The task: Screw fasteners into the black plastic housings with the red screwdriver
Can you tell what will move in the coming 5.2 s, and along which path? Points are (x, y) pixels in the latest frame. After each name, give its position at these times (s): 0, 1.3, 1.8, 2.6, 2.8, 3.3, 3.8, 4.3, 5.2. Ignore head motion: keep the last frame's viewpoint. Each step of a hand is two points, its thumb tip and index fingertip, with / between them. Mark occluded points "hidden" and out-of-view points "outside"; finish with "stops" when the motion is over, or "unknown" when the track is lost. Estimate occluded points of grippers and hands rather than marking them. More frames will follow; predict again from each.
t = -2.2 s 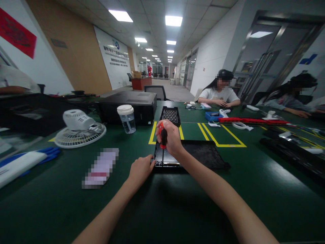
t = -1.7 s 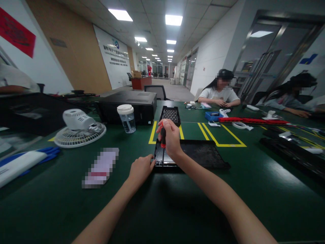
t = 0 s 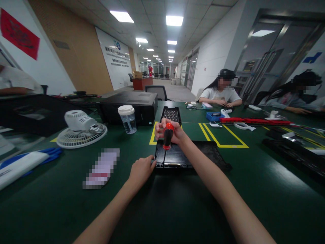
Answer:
right hand: (172, 122)/(165, 127) (166, 122)/(162, 133) (166, 120)/(162, 129) (165, 123)/(159, 128) (164, 123)/(158, 128) (162, 123)/(157, 128) (163, 123)/(159, 127) (164, 123)/(161, 127) (174, 121)/(165, 123)

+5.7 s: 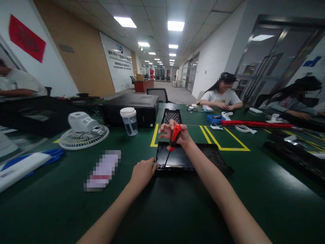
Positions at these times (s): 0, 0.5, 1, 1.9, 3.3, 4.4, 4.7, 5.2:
red and black screwdriver: (172, 144) (169, 142) (168, 144) stops
right hand: (181, 125)/(174, 129) (170, 122)/(166, 127) (171, 125)/(169, 132) (168, 124)/(164, 131) (168, 125)/(163, 129) (166, 125)/(163, 129) (167, 124)/(164, 129) (168, 124)/(165, 128)

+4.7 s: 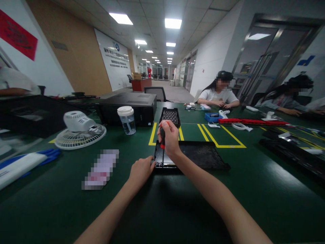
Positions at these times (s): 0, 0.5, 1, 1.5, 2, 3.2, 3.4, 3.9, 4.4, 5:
right hand: (164, 122)/(161, 127) (166, 122)/(162, 126) (165, 122)/(163, 125) (165, 122)/(163, 125) (175, 121)/(166, 124) (166, 121)/(161, 125) (167, 122)/(163, 128) (168, 123)/(166, 131) (165, 122)/(161, 131) (164, 122)/(160, 130)

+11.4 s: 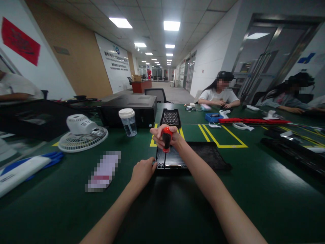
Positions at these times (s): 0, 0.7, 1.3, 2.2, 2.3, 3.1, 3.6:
right hand: (172, 128)/(159, 137) (170, 129)/(165, 137) (163, 126)/(159, 136) stops

